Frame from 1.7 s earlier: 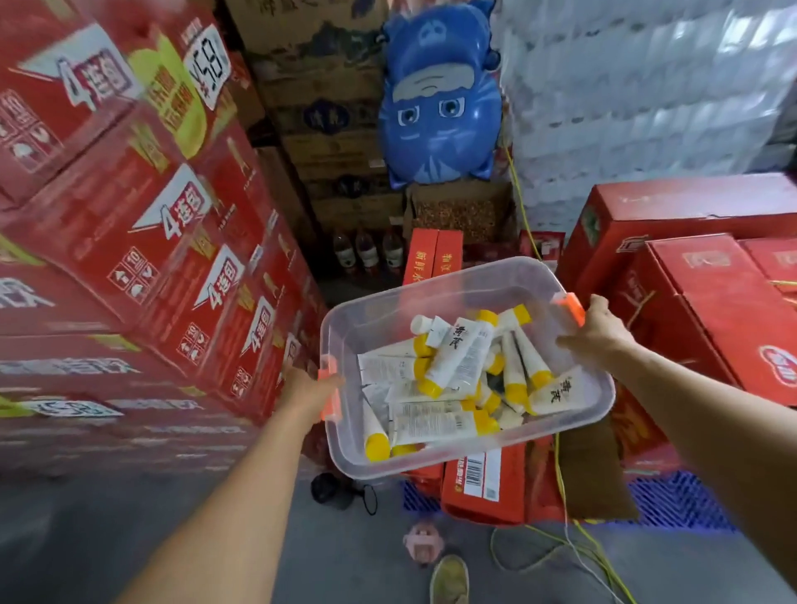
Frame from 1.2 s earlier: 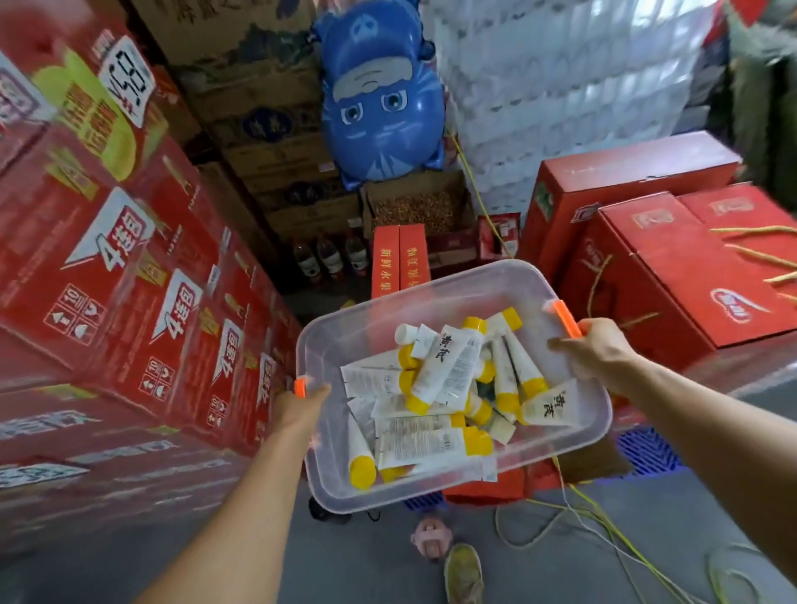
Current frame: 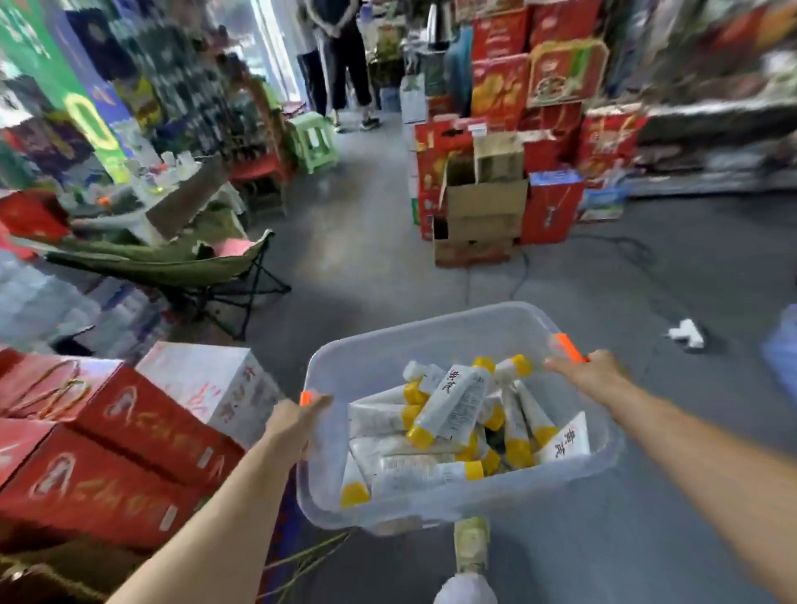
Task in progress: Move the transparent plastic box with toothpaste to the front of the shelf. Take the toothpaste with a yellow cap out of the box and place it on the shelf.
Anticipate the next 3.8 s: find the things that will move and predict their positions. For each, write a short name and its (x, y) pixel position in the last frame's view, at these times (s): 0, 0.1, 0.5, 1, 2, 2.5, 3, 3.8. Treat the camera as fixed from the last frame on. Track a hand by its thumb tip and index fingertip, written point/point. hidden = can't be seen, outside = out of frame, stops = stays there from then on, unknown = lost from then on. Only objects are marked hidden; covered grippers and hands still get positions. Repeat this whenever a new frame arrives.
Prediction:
transparent plastic box with orange latches: (458, 421) (502, 378) (617, 262) (718, 185) outside outside outside outside
left hand: (336, 392)/(313, 415) (385, 347)/(361, 370) (520, 231)/(501, 246) (631, 171)/(615, 182) (758, 59)/(734, 69) outside/(794, 62) outside outside
right hand: (542, 355)/(574, 366) (588, 332)/(618, 348) (712, 251)/(737, 278) outside outside outside outside outside

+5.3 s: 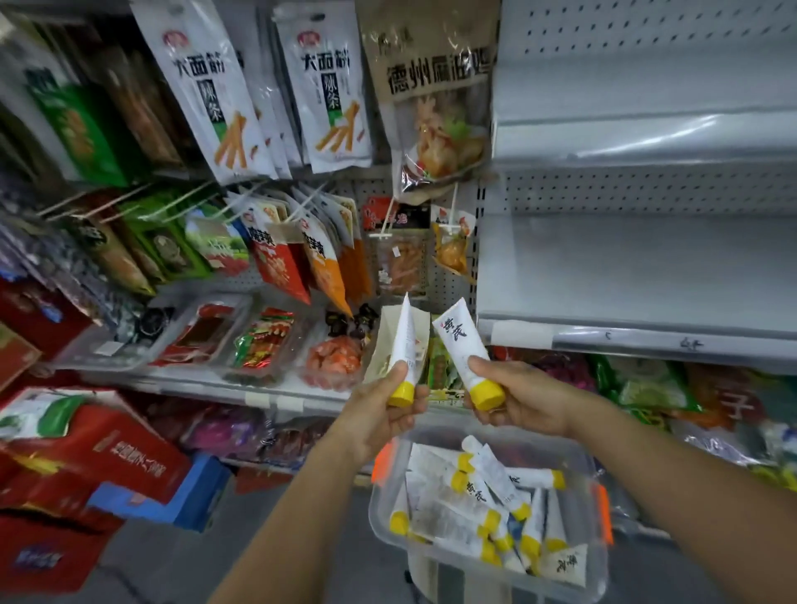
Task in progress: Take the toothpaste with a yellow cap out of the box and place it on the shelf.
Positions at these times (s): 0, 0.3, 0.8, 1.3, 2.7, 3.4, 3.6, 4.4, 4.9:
white toothpaste tube with yellow cap: (467, 352) (472, 272) outside outside outside stops
white toothpaste tube with yellow cap: (403, 351) (393, 272) (428, 71) (457, 69) outside (557, 18) (560, 14) (564, 6) (564, 6)
left hand: (406, 364)/(417, 378) (391, 294)/(408, 306) (454, 72)/(451, 123) (489, 87)/(471, 93) (547, 15)/(511, 24) (488, 100)/(480, 100) (488, 103)/(479, 102) (442, 360)/(438, 354) (442, 510)/(430, 495)
right hand: (464, 366)/(459, 384) (461, 313)/(451, 298) (541, 29)/(541, 24) (541, 51)/(546, 27) (502, 70)/(519, 41) (543, 86)/(540, 59) (542, 86)/(545, 56) (495, 362)/(487, 346) (487, 507)/(489, 495)

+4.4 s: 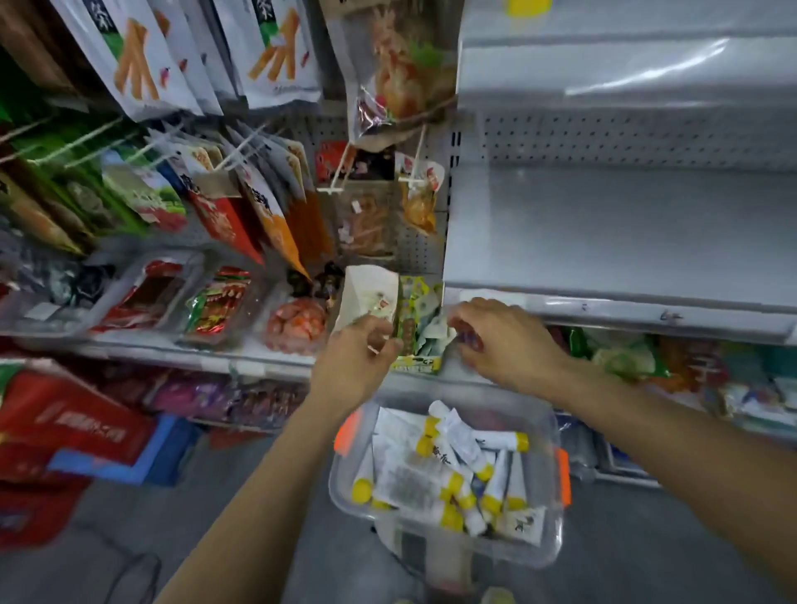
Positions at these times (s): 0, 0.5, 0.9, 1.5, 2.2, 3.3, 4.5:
white toothpaste tube with yellow cap: hidden hidden hidden (430, 423) (421, 266) outside outside
white toothpaste tube with yellow cap: hidden hidden hidden (396, 431) (372, 311) outside outside
left hand: (398, 339)/(394, 331) (405, 478)/(394, 462) (413, 514)/(402, 483) (401, 429)/(395, 419) (372, 253)/(378, 254) outside outside
right hand: (458, 341)/(450, 322) (450, 474)/(453, 460) (432, 486)/(442, 465) (438, 422)/(446, 436) (424, 301)/(414, 298) outside outside

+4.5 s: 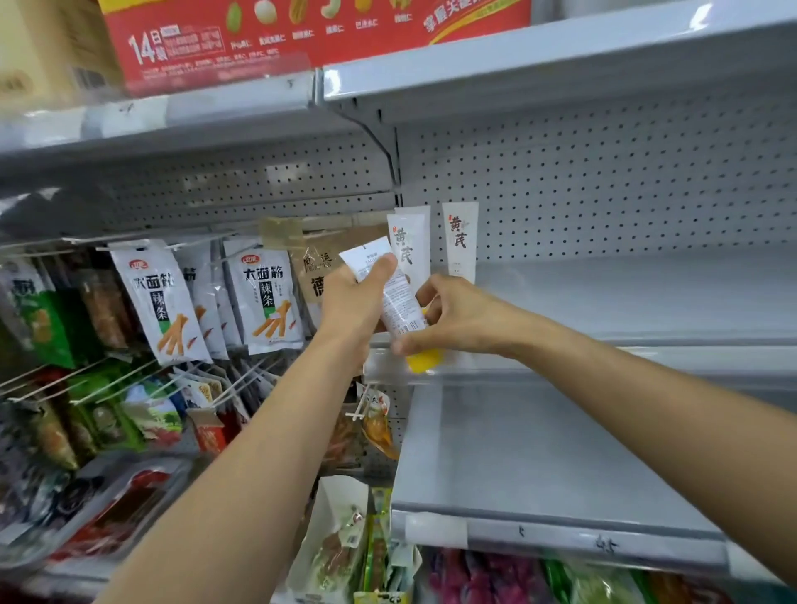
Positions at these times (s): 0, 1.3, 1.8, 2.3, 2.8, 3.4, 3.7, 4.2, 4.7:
white toothpaste tube with yellow cap: (394, 303) (504, 248) stops
white toothpaste tube with yellow cap: hidden hidden hidden outside outside outside outside outside (373, 581)
white toothpaste tube with yellow cap: hidden hidden hidden hidden hidden outside outside outside (329, 595)
left hand: (391, 257)/(396, 262) (446, 300)/(434, 299) (441, 302)/(432, 301) (379, 433)/(375, 423) outside outside outside outside (316, 595)/(335, 590)
right hand: (390, 348)/(411, 314) (491, 283)/(503, 259) (504, 285)/(520, 265) (425, 434)/(421, 409) outside outside outside outside (400, 577)/outside

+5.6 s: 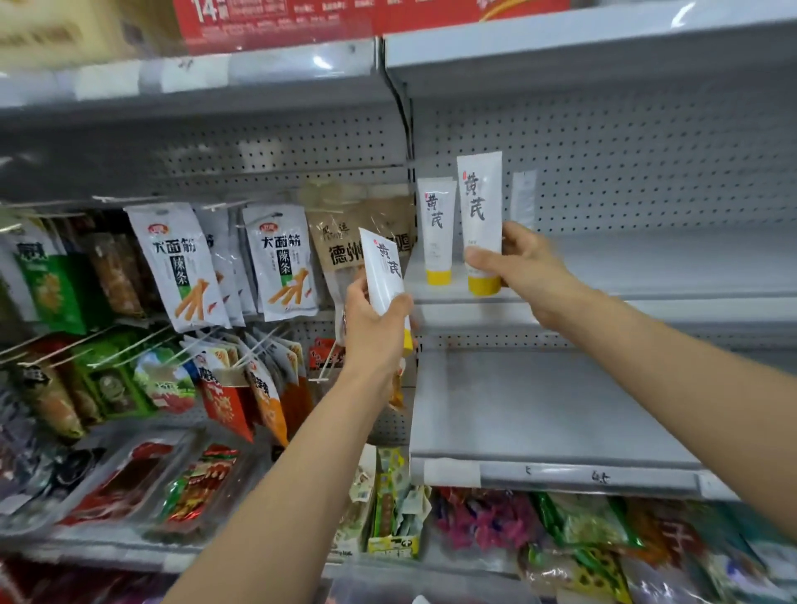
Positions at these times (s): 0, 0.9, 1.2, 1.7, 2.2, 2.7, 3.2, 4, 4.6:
white toothpaste tube with yellow cap: (386, 284) (400, 268) (416, 264) (476, 233) (531, 226) stops
left hand: (406, 294)/(373, 273) (413, 261)/(397, 254) (440, 256)/(419, 249) (472, 248)/(464, 233) (474, 284)/(462, 267) (474, 289)/(462, 274) (464, 324)/(459, 307) outside outside
right hand: (465, 253)/(470, 231) (470, 258)/(490, 239) (464, 272)/(475, 264) (473, 280)/(484, 264) (523, 263)/(533, 247) (522, 269)/(530, 253) (519, 318)/(513, 293) outside outside

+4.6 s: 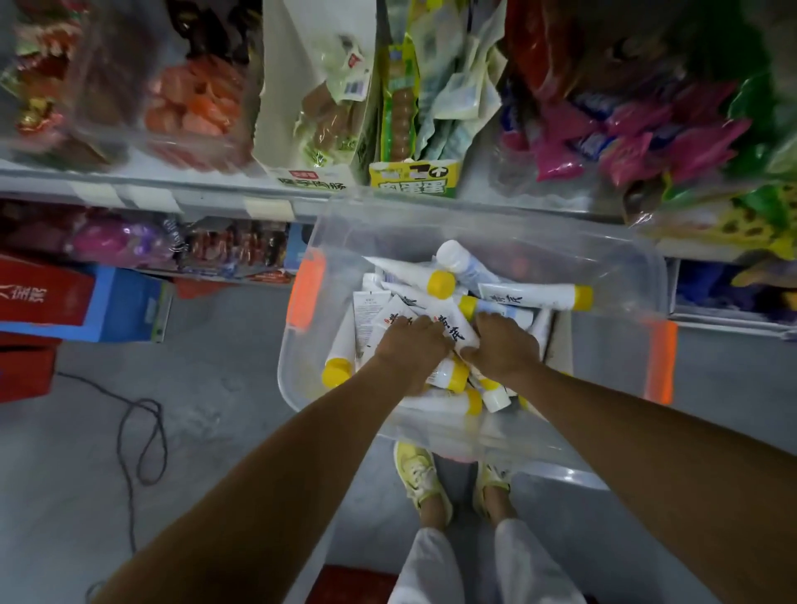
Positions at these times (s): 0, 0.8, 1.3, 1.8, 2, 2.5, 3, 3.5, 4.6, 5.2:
white toothpaste tube with yellow cap: (463, 339) (706, 276) hidden hidden hidden hidden hidden hidden hidden hidden
white toothpaste tube with yellow cap: (417, 349) (417, 323) hidden hidden hidden hidden hidden hidden hidden hidden
left hand: (426, 370)/(446, 335) (502, 298)/(457, 227) unknown
right hand: (461, 343)/(478, 328) (610, 202)/(594, 227) unknown

